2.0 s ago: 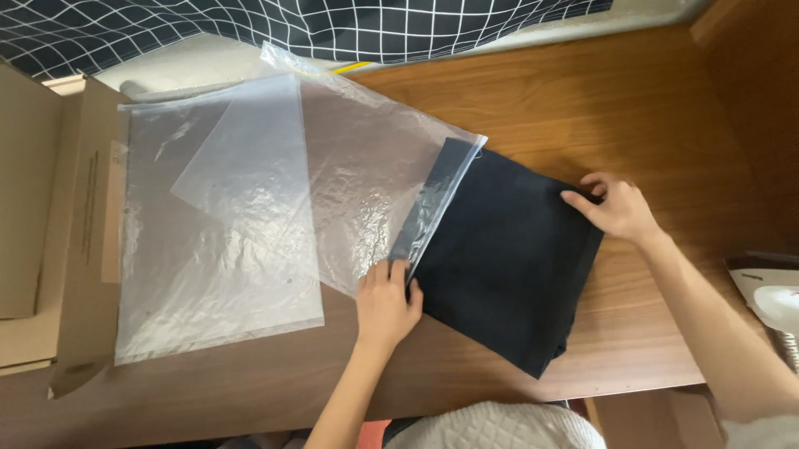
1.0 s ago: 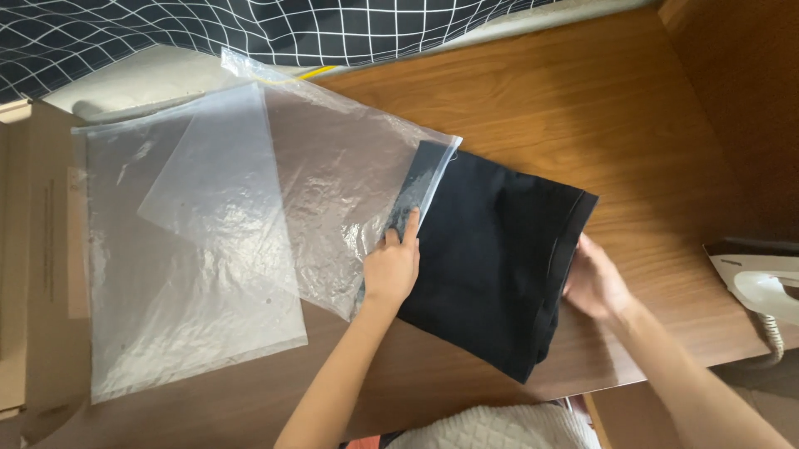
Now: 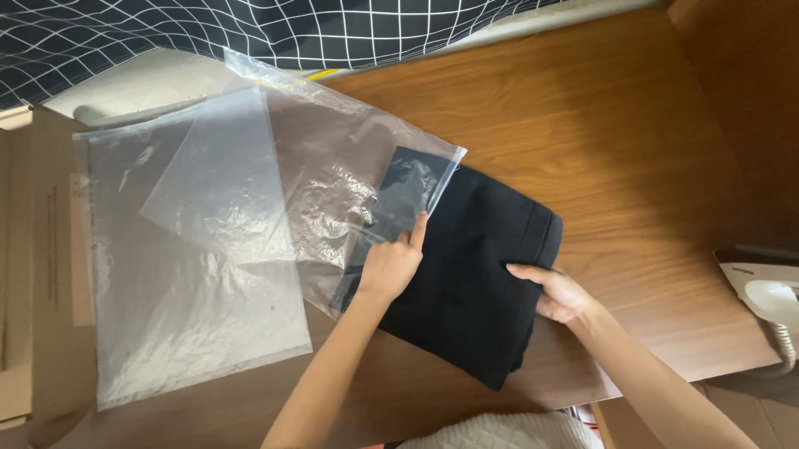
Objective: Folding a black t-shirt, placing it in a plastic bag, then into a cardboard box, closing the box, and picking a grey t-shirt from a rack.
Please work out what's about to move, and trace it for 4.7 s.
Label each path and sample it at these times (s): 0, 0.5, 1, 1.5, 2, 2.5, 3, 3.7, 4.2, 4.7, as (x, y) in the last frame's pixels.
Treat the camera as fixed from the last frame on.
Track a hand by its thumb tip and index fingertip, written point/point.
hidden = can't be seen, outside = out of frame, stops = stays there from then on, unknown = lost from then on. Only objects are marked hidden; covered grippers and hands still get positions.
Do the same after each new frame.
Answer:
folded black t-shirt: (449, 262) (453, 264) (446, 258) (440, 268) (420, 262) (423, 261) (413, 251) (381, 238) (368, 235) (330, 226)
clear plastic zip bag: (303, 187) (308, 179) (303, 176) (297, 187) (282, 200) (280, 198) (276, 188) (274, 187) (273, 188) (269, 192)
left hand: (410, 253)/(421, 214) (408, 256)/(417, 221) (345, 274)/(338, 274) (337, 329)/(348, 345) (344, 337)/(354, 349) (405, 264)/(387, 233) (397, 230)/(393, 197) (397, 225)/(398, 193) (373, 272)/(372, 236) (363, 277)/(365, 243)
right hand: (510, 267)/(506, 253) (514, 274)/(513, 267) (500, 269)/(497, 262) (500, 286)/(492, 276) (483, 269)/(478, 260) (484, 266)/(491, 242) (477, 260)/(479, 239) (438, 243)/(441, 223) (436, 254)/(435, 227) (395, 245)/(396, 220)

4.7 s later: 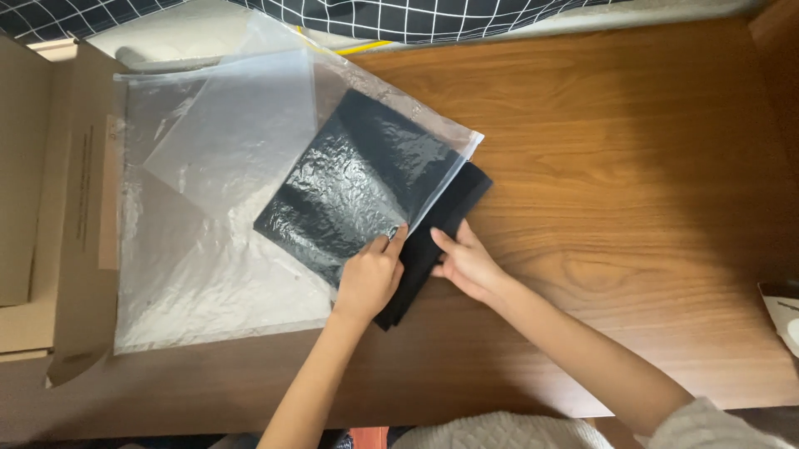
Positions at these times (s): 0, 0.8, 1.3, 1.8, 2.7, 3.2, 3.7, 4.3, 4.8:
folded black t-shirt: (372, 203) (331, 180) (288, 153) (245, 128) (234, 135) (229, 147) (214, 178) (199, 227) (199, 227)
clear plastic zip bag: (315, 160) (294, 154) (274, 148) (276, 159) (291, 174) (296, 171) (291, 201) stops
left hand: (396, 259)/(404, 225) (351, 296)/(360, 272) (342, 295)/(349, 269) (339, 296)/(344, 268) (321, 306)/(314, 306) (306, 312)/(314, 314) (299, 321)/(299, 315) (458, 218)/(457, 224) (450, 223)/(452, 228)
right hand: (433, 231)/(435, 206) (397, 212)/(397, 205) (351, 180)/(383, 172) (305, 151)/(341, 140) (465, 160)/(456, 161) (455, 145)/(461, 145) (445, 212)/(449, 219) (450, 215)/(462, 220) (446, 217)/(455, 224)

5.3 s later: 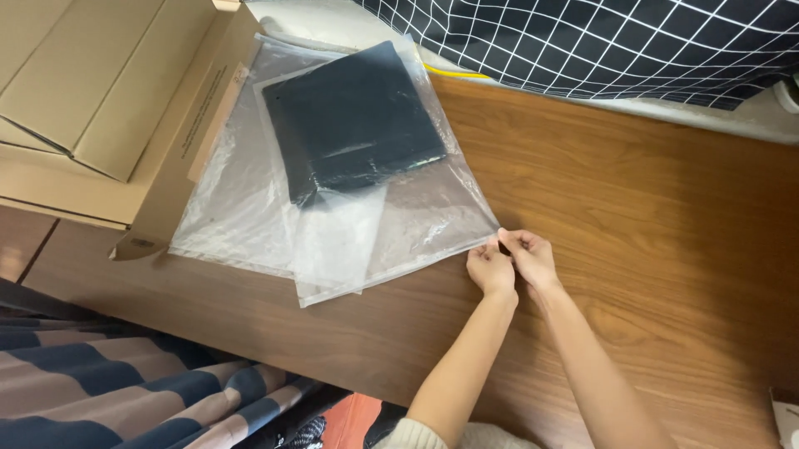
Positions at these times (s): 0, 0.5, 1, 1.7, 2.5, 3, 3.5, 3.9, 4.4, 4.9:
clear plastic zip bag: (371, 175) (377, 176) (376, 179) (377, 178) (324, 206) (355, 226) stops
left hand: (488, 244)/(491, 244) (431, 260)/(436, 262) (367, 289)/(376, 290) (319, 301)/(327, 301) (194, 276)/(169, 282) (455, 268)/(457, 239) (481, 274)/(480, 244) (481, 309)/(481, 276) (490, 356)/(501, 338) outside
right hand: (502, 231)/(500, 237) (514, 227)/(511, 235) (514, 228)/(513, 238) (514, 231)/(510, 239) (415, 320)/(411, 323) (566, 283)/(559, 272) (645, 311)/(654, 288) (638, 363)/(652, 338) outside outside

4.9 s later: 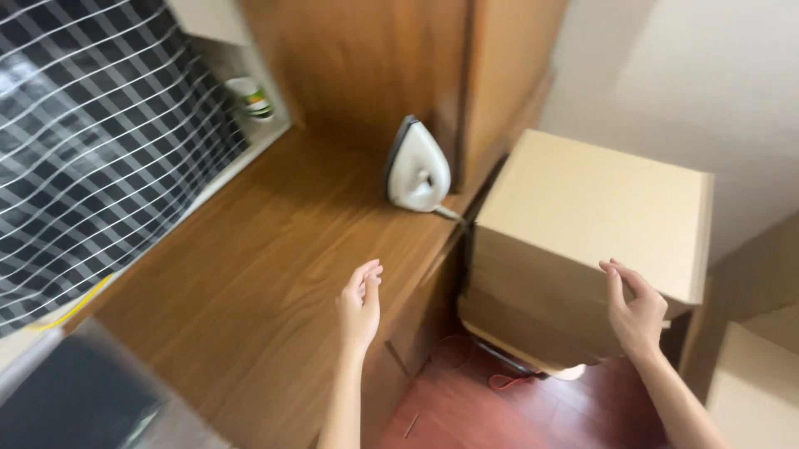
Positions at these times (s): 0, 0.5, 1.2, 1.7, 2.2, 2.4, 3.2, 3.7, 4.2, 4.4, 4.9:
brown cardboard mailer box: hidden hidden (594, 156) (594, 156) (594, 156) (594, 156) (593, 154) (600, 141) (613, 131) (623, 128) (683, 92)
left hand: (370, 277)/(379, 265) (590, 210)/(592, 206) (614, 171)/(619, 162) (644, 115)/(649, 111) (639, 117)/(635, 119) (640, 116)/(634, 121) (642, 117)/(634, 122) (643, 115)/(636, 120) (640, 116)/(635, 120) (637, 119)/(631, 124) (630, 111)/(618, 105)
right hand: (611, 273)/(603, 267) (768, 259)/(753, 255) (736, 177)/(730, 169) (704, 179)/(690, 178) (647, 204)/(642, 210) (636, 210)/(632, 215) (625, 210)/(626, 212) (635, 190)/(622, 196) (640, 182)/(641, 187) (650, 184)/(655, 182) (725, 164)/(740, 144)

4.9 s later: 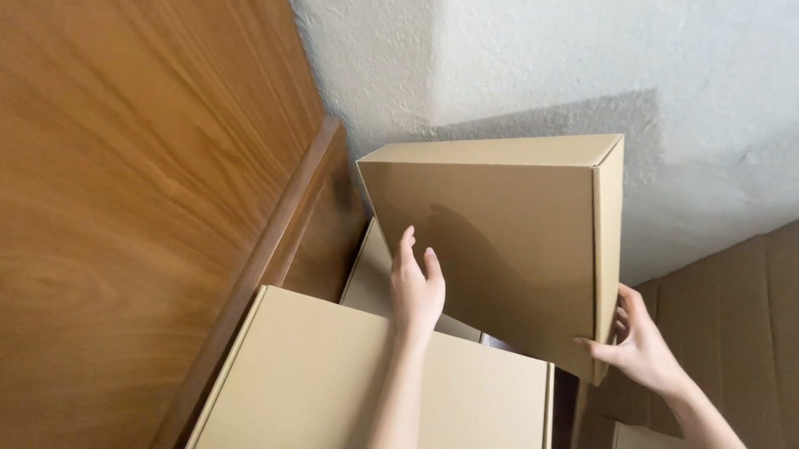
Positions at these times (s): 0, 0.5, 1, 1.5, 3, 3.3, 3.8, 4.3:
brown cardboard mailer box: (497, 243) (787, 305) outside hidden hidden hidden hidden hidden
left hand: (427, 253)/(412, 231) (438, 290)/(387, 252) outside outside unknown
right hand: (582, 343)/(604, 284) outside outside outside unknown

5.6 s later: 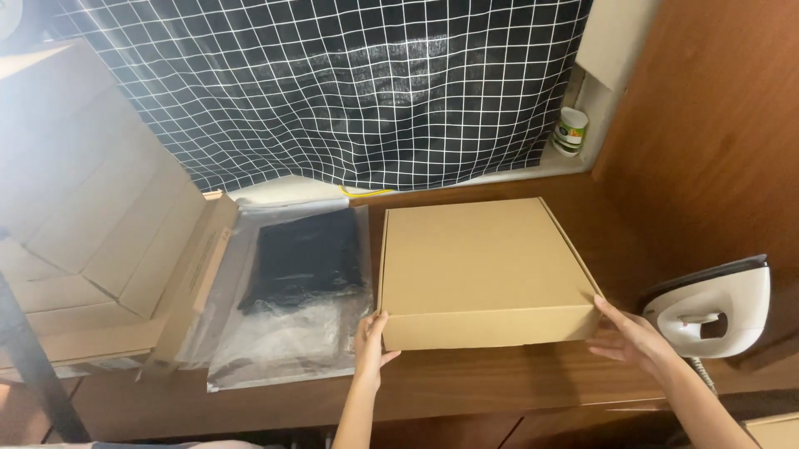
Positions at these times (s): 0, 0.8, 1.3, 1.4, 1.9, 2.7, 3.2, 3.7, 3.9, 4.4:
brown cardboard mailer box: (482, 274) (485, 287) (484, 286) (484, 286) (487, 286) (482, 288) (469, 276) (470, 207) (470, 187) (463, 161)
left hand: (386, 312)/(380, 311) (389, 332)/(385, 336) (389, 334)/(372, 334) (389, 335)/(370, 332) (388, 331)/(374, 323) (353, 308)/(363, 302) (341, 254)/(360, 254) (343, 169)/(356, 154) (348, 142)/(352, 123) (358, 134)/(364, 121)
right hand: (595, 299)/(600, 308) (589, 314)/(600, 361) (593, 315)/(579, 344) (592, 316)/(580, 326) (591, 318)/(582, 324) (614, 323)/(603, 317) (612, 253)/(612, 267) (608, 142)/(607, 170) (600, 118)/(583, 132) (573, 105)/(552, 110)

